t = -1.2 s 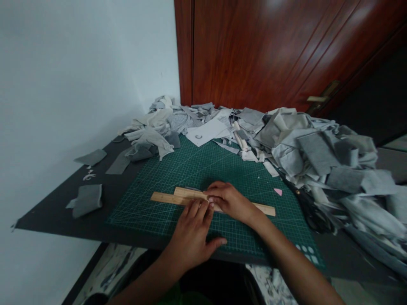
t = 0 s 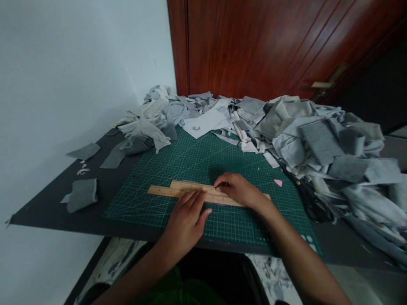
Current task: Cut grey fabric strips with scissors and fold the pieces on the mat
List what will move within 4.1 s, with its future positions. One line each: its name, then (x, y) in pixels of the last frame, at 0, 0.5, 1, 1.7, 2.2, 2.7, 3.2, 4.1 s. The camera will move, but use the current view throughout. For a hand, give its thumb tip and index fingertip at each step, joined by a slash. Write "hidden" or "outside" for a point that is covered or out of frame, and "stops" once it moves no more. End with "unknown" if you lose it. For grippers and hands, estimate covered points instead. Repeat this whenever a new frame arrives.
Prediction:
left hand: (209, 209)/(211, 195) (192, 200)/(207, 189) (196, 203)/(210, 196) (201, 203)/(206, 198) (227, 234)/(217, 205) (233, 248)/(220, 209) (237, 272)/(223, 221) (238, 273)/(216, 201)

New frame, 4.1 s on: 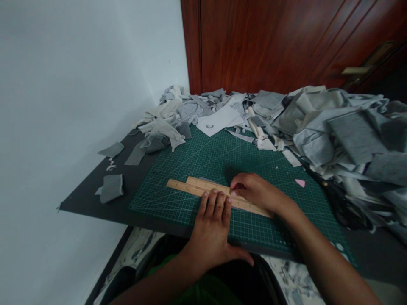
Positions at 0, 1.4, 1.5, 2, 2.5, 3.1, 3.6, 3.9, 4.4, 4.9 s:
left hand: (256, 272)/(231, 198) (253, 259)/(230, 199) (253, 259)/(229, 199) (250, 258)/(230, 199) (249, 256)/(230, 198) (249, 255)/(229, 199) (248, 256)/(230, 199) (247, 256)/(230, 199) (244, 255)/(230, 199) (246, 252)/(231, 198)
right hand: (234, 191)/(231, 193) (253, 187)/(244, 191) (251, 187)/(244, 193) (240, 191)/(241, 192) (239, 190)/(237, 194) stops

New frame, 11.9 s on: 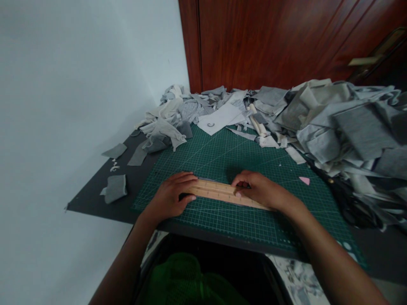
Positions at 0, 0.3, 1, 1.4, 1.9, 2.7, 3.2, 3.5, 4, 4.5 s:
left hand: (194, 195)/(200, 185) (195, 193)/(202, 193) (189, 186)/(195, 180) (194, 187)/(198, 183) (240, 225)/(229, 197) (249, 249)/(229, 195) (246, 248)/(230, 196) (246, 248)/(231, 196) (250, 251)/(231, 196) unknown
right hand: (238, 192)/(232, 193) (238, 192)/(232, 193) (238, 192)/(233, 193) (238, 192)/(232, 192) (238, 190)/(233, 190) (253, 191)/(251, 189) (243, 185)/(243, 187) (237, 195)/(235, 192) (236, 198)/(232, 192) (240, 192)/(238, 192)

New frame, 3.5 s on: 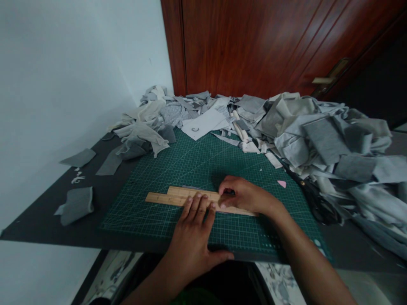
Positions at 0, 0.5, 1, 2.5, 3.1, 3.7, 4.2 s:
right hand: (222, 204)/(220, 201) (222, 207)/(217, 201) (225, 201)/(223, 201) (225, 205)/(225, 202) (227, 205)/(224, 199) (229, 205)/(223, 199) (274, 179)/(276, 174)

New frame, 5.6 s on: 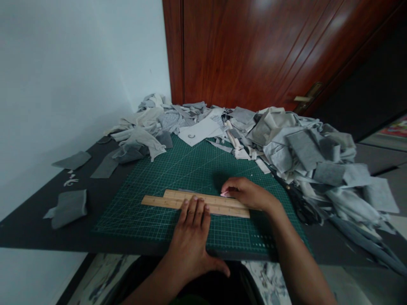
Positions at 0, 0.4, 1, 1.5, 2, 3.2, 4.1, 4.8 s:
pink tailor's chalk: (225, 194) (227, 195) (223, 195) (217, 195) (211, 195) (226, 196) outside hidden
left hand: (231, 281)/(211, 207) (231, 281)/(209, 207) (231, 283)/(209, 207) (231, 283)/(210, 207) (232, 282)/(209, 208) (230, 275)/(211, 207) (218, 236)/(211, 206) (232, 265)/(209, 210)
right hand: (226, 193)/(222, 197) (227, 194)/(226, 198) (226, 196)/(225, 200) (218, 194)/(218, 199) (211, 194)/(208, 200) (229, 195)/(225, 200) outside (184, 190)/(179, 196)

